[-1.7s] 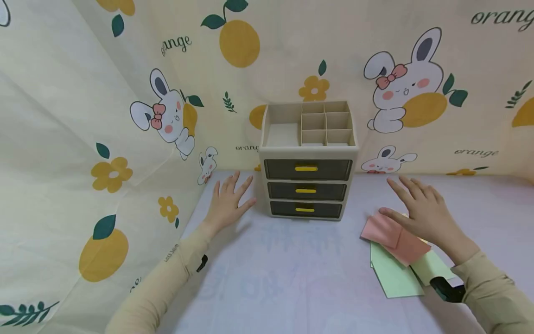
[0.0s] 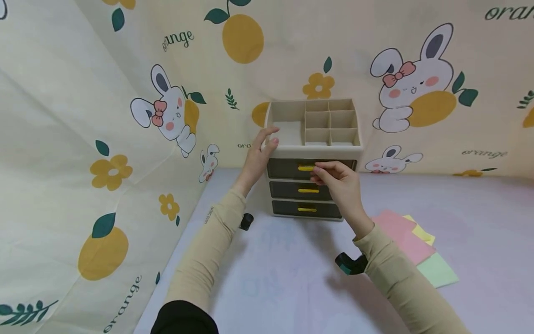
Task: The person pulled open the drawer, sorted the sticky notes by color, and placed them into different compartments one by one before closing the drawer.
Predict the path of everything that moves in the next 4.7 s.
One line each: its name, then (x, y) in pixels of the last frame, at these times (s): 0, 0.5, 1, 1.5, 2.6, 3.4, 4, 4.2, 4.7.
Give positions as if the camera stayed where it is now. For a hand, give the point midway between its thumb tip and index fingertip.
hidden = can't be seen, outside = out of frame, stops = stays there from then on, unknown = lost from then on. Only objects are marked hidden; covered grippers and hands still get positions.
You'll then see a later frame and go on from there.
translucent gray drawer with yellow handle: (309, 169) (308, 170) (309, 175) (310, 184) (313, 195) stops
right hand: (319, 167) (319, 168) (319, 175) (322, 190) (332, 206) (402, 197) (408, 214) (407, 222) (402, 231)

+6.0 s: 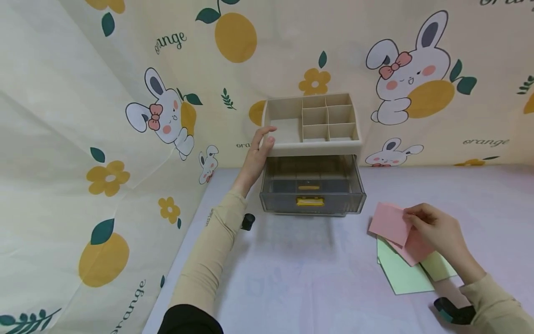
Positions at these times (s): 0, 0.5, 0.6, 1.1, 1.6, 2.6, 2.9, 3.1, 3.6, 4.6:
pink sticky note: (390, 224) (398, 209) (401, 203) (408, 179) (392, 151) (293, 164) (287, 178) (287, 184) (286, 189) (286, 193)
right hand: (411, 214) (423, 201) (425, 197) (435, 173) (427, 145) (319, 155) (309, 167) (307, 173) (304, 178) (304, 173)

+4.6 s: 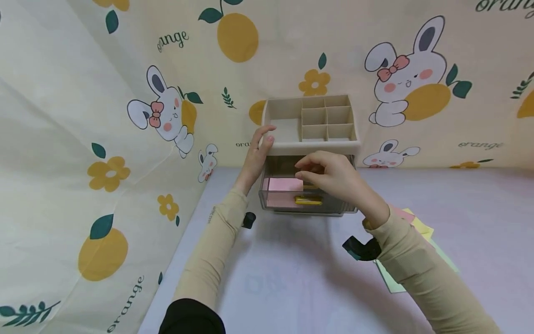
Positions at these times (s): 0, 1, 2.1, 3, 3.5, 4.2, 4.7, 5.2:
pink sticky note: (417, 238) (417, 238) (406, 243) (406, 243) (407, 223) (389, 165) (338, 151) (325, 177)
right hand: (302, 172) (388, 175) (410, 222) (415, 224) (424, 208) (421, 152) (371, 142) (346, 160)

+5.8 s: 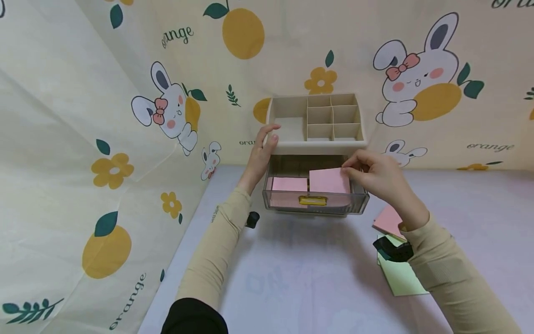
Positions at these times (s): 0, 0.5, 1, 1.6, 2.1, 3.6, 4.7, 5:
pink sticky note: (388, 221) (388, 221) (388, 221) (388, 221) (388, 221) (392, 222) (398, 224) (406, 218)
right hand: (347, 171) (347, 176) (343, 177) (343, 168) (375, 171) (399, 216) (408, 214) (414, 205)

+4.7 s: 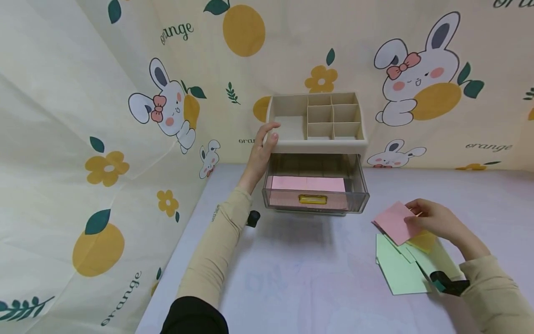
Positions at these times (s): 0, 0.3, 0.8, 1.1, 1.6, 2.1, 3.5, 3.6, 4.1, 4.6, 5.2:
pink sticky note: (398, 223) (406, 217) (406, 206) (407, 193) (398, 161) (367, 142) (293, 175) (290, 180) (288, 184) (289, 189) (289, 189)
right hand: (407, 214) (413, 204) (422, 195) (426, 182) (430, 157) (400, 143) (312, 165) (312, 169) (310, 173) (307, 176) (314, 160)

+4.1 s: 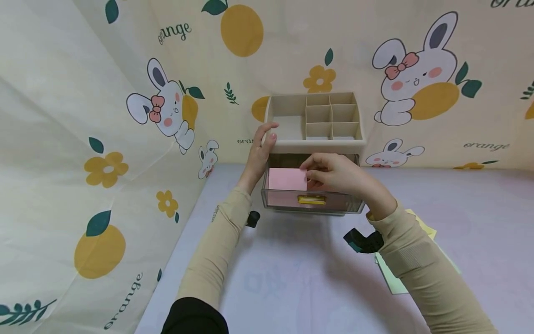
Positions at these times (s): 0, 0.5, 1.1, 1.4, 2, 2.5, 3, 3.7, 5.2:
pink sticky note: (392, 222) (392, 222) (392, 222) (392, 222) (392, 222) (392, 222) (392, 222) (391, 222) (411, 209)
right hand: (309, 173) (306, 176) (313, 160) (333, 156) (388, 174) (404, 188) (398, 205) (397, 214) (427, 195)

